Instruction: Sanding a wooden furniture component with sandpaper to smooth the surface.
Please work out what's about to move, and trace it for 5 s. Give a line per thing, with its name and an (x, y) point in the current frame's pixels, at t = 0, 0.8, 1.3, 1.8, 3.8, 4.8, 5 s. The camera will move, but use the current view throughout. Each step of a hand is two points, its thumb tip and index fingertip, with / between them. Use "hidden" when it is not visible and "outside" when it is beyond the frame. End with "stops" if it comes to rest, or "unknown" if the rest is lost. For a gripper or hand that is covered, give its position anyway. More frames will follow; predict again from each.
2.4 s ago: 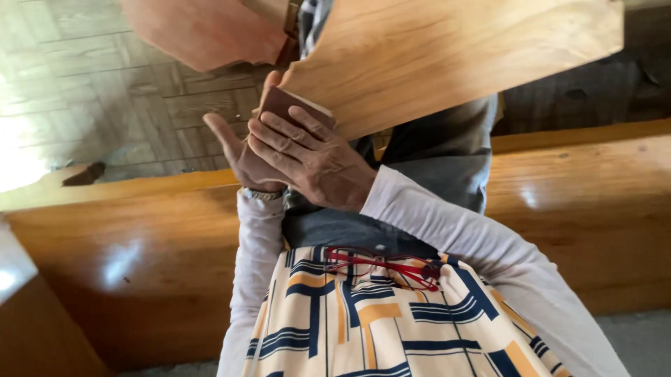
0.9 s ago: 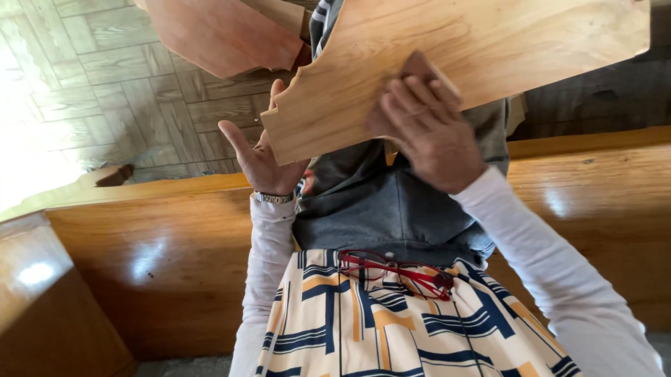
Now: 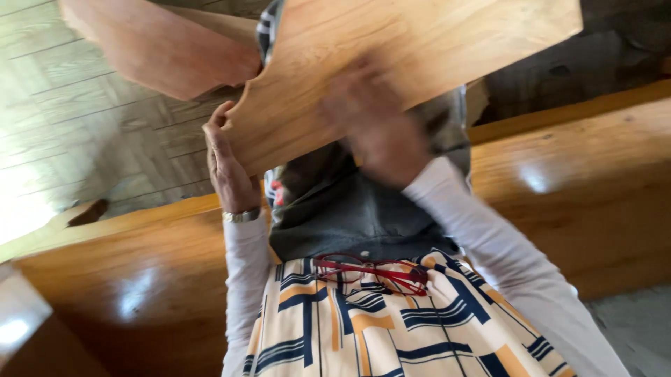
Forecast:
light wooden panel with a scalloped edge: (393, 50) (395, 45) (394, 46) (401, 44) (396, 53) (381, 60) (379, 59)
reddish-brown sandpaper block: (354, 92) (280, 101) (470, 35) (554, 19) (435, 79) (547, 46) (422, 94)
left hand: (209, 128)/(230, 105) (210, 138)/(236, 105) (237, 119)/(235, 105) (233, 119)/(239, 109) (218, 121)/(234, 107) (210, 125)/(225, 99) (200, 125)/(232, 102)
right hand: (347, 121)/(329, 104) (278, 125)/(256, 101) (475, 23)/(474, 7) (530, 25)/(533, 11) (425, 94)/(430, 55) (547, 65)/(542, 26) (447, 92)/(443, 92)

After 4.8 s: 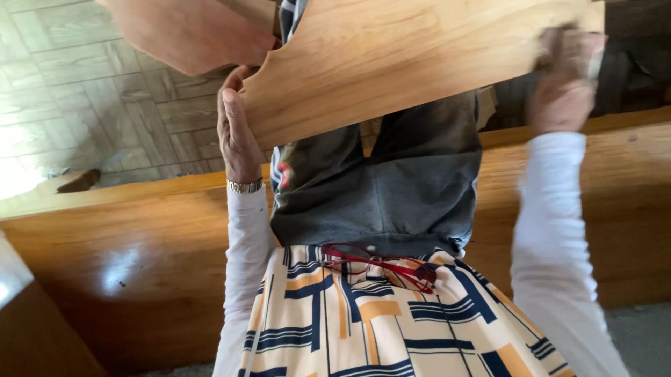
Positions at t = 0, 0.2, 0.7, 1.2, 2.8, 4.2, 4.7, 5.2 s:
reddish-brown sandpaper block: (568, 54) (438, 90) (526, 48) (563, 33) hidden hidden (380, 6) (255, 117)
left hand: (226, 94)/(241, 70) (215, 93)/(249, 74) (219, 92)/(256, 74) (218, 92)/(255, 75) (219, 94)/(257, 80) (221, 90)/(240, 67) (208, 93)/(248, 67) (167, 124)/(235, 78)
right hand: (565, 74)/(566, 34) (464, 90)/(461, 89) (502, 47)/(515, 17) (535, 31)/outside unknown

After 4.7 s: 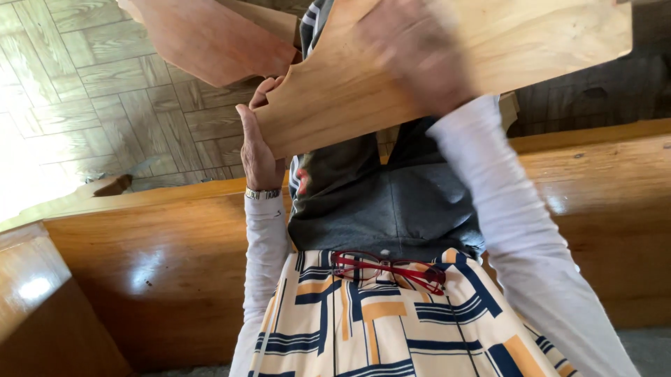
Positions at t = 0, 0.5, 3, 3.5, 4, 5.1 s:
light wooden panel with a scalloped edge: (430, 54) (436, 59) (408, 49) (410, 46) (428, 42) (420, 38)
reddish-brown sandpaper block: (398, 21) (279, 128) (585, 47) (420, 87) (401, 55) (572, 30)
left hand: (237, 106)/(274, 82) (200, 135)/(261, 92) (324, 109)/(290, 67) (304, 75)/(281, 46) (307, 70)/(288, 39) outside
right hand: (399, 50)/(383, 30) (264, 160)/(248, 142) (567, 54)/(577, 24) (409, 117)/(392, 90) (378, 75)/(375, 44) (539, 51)/(565, 8)

